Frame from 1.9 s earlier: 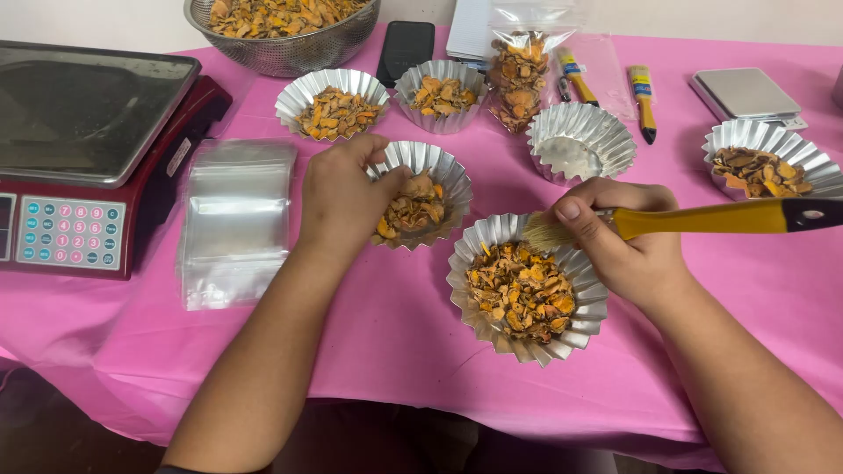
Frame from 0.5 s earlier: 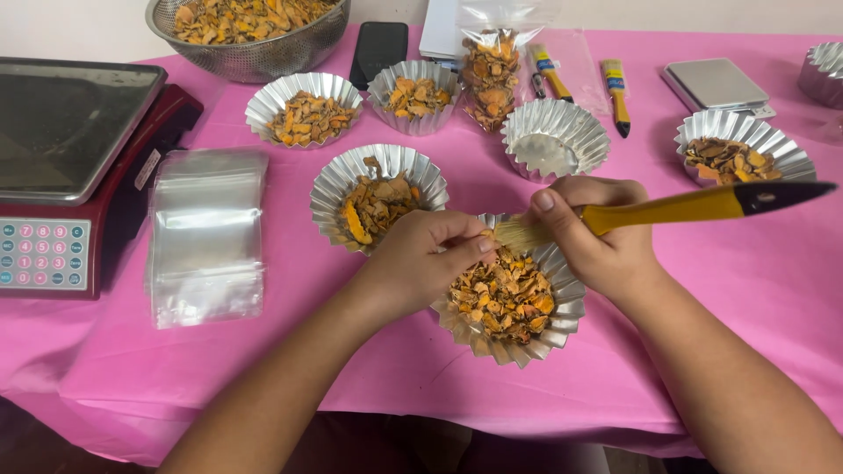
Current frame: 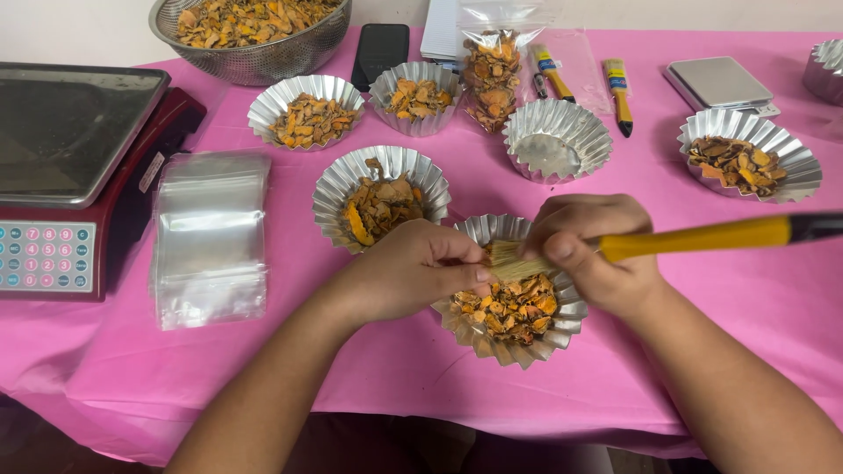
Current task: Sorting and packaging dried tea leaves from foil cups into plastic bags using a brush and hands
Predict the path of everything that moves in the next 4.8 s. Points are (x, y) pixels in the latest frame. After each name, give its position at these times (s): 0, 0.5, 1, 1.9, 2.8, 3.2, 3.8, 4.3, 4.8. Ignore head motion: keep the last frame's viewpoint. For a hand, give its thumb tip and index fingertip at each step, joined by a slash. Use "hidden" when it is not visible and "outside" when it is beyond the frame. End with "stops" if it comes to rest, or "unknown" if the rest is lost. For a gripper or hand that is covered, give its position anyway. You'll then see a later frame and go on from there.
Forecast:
yellow-handled paintbrush: (645, 244) (618, 202) (629, 177) (626, 168) (644, 216) (629, 233) (632, 239) (607, 180) (623, 165)
dried orange-brown slice: hidden hidden hidden hidden (497, 240) (488, 249) (477, 227) (485, 228) (493, 231)
left hand: (479, 276)/(487, 288) (475, 269)/(480, 283) (470, 250)/(479, 244) (496, 284)/(499, 259) (493, 246)/(497, 254) (488, 252)/(489, 259) (475, 240)/(482, 237) (478, 227)/(485, 211) (473, 225)/(481, 209)
right hand: (538, 232)/(523, 261) (519, 205)/(526, 241) (564, 161)/(534, 202) (550, 172)/(543, 217) (556, 183)/(542, 205) (515, 219)/(521, 243) (527, 222)/(523, 215) (532, 186)/(529, 205) (567, 153)/(553, 180)

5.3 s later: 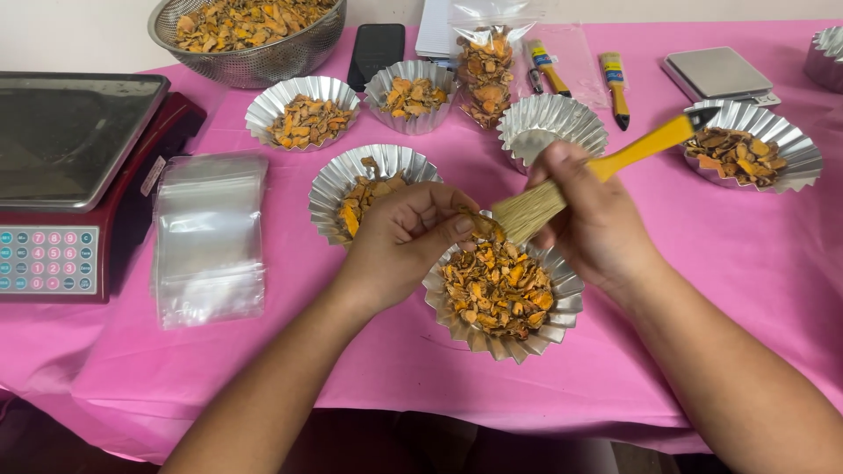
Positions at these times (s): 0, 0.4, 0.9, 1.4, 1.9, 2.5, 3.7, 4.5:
yellow-handled paintbrush: (603, 169) (609, 163) (619, 168) (642, 165) (644, 170) (635, 208) (625, 215) (635, 209)
pinch of dried orange slices: hidden hidden hidden hidden (493, 257) (486, 246) (481, 243) hidden
left hand: (467, 224)/(475, 208) (388, 183)/(392, 172) (385, 182)/(380, 154) (504, 331)/(493, 296) (500, 265)/(509, 247) (491, 256)/(498, 240) (488, 257)/(499, 241) (371, 190)/(388, 152)
right hand: (549, 153)/(530, 178) (527, 173)/(528, 193) (532, 166)/(538, 195) (548, 158)/(563, 198) (564, 154)/(569, 191) (534, 193)/(527, 213) (515, 211)/(524, 240) (544, 185)/(543, 215)

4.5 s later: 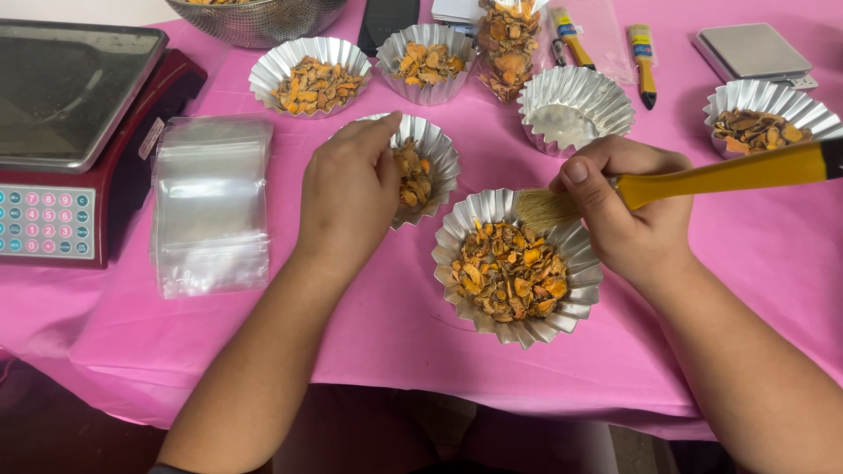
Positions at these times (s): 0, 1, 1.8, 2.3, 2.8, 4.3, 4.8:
yellow-handled paintbrush: (665, 186) (691, 143) (689, 180) (678, 191) (657, 193) (698, 160) (659, 199)
pinch of dried orange slices: hidden (534, 254) (508, 214) (506, 230) (423, 164) hidden hidden
bunch of dried orange slices: hidden hidden hidden hidden hidden (519, 229) (501, 219)
left hand: (380, 156)/(400, 115) (524, 265)/(527, 267) (506, 217)/(512, 204) (503, 235)/(511, 224) (403, 161)/(428, 168) (517, 241)/(528, 224) (501, 230)/(514, 220)
right hand: (568, 157)/(563, 189) (593, 118)/(566, 154) (627, 159)/(581, 191) (567, 172)/(558, 204) (572, 165)/(555, 194) (640, 127)/(602, 170) (548, 191)/(548, 225)

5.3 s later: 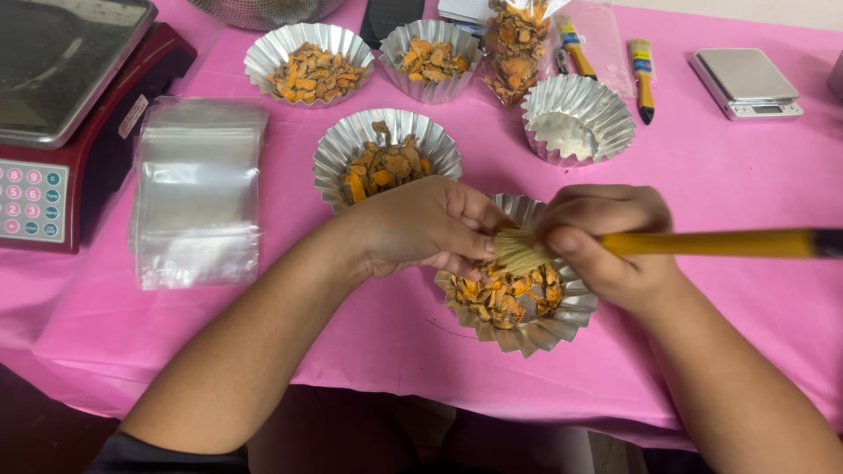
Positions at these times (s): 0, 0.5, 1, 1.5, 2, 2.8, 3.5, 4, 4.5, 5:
yellow-handled paintbrush: (652, 244) (652, 240) (658, 256) (705, 257) (704, 202) (681, 206) (678, 211) (654, 162) (664, 164) (666, 166)
bunch of dried orange slices: (498, 250) (500, 245) (504, 232) (509, 225) (416, 127) (402, 163) hidden hidden hidden hidden
left hand: (502, 250)/(520, 239) (497, 258)/(519, 252) (500, 242)/(524, 230) (495, 227)/(516, 216) (420, 135)/(426, 132) (405, 156)/(397, 136) (383, 162)/(397, 154) (491, 256)/(489, 223) (486, 322)/(490, 299) (484, 259)/(513, 264)
right hand: (548, 232)/(535, 249) (552, 232)/(543, 249) (594, 252)/(562, 249) (692, 259)/(582, 251) (709, 173)/(593, 190) (662, 187)/(575, 203) (639, 186)/(566, 209) (539, 181)/(551, 178) (569, 142)/(575, 166) (563, 148)/(570, 169)

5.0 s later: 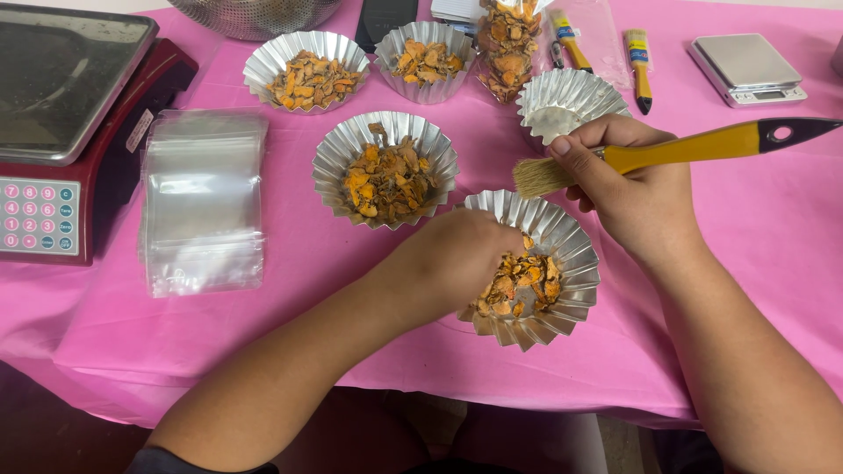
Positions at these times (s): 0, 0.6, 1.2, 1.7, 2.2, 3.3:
yellow-handled paintbrush: (659, 154) (676, 172) (671, 193) (671, 187) (690, 195) (647, 168)
bunch of dried orange slices: hidden (501, 204) (499, 213) (499, 220) (454, 155) hidden
left hand: (483, 253)/(513, 258) (493, 208)/(506, 192) (495, 215)/(508, 198) (494, 224)/(507, 207) (443, 171)/(453, 146) (468, 177)/(462, 146)
right hand: (556, 140)/(565, 160) (583, 165)/(583, 187) (598, 176)/(573, 210) (568, 172)/(564, 216) (621, 167)/(604, 207) (557, 163)/(560, 212)

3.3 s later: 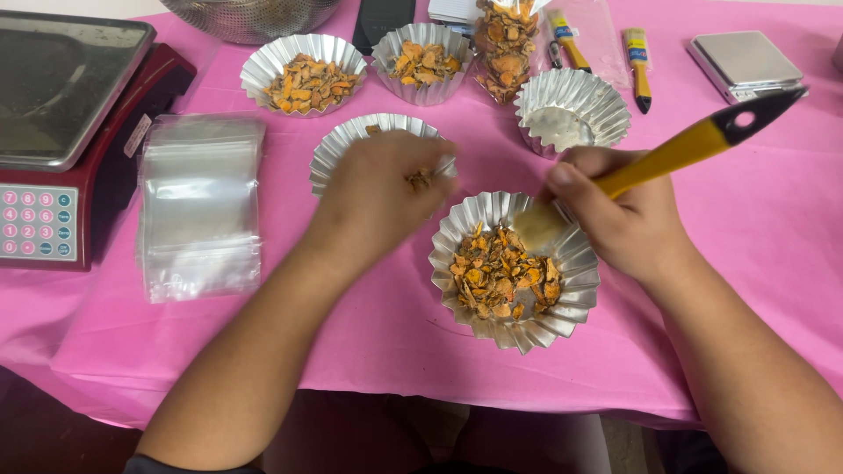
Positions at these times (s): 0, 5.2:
yellow-handled paintbrush: (641, 170) (495, 226)
right hand: (550, 166)/(554, 215) (501, 202)/(521, 159)

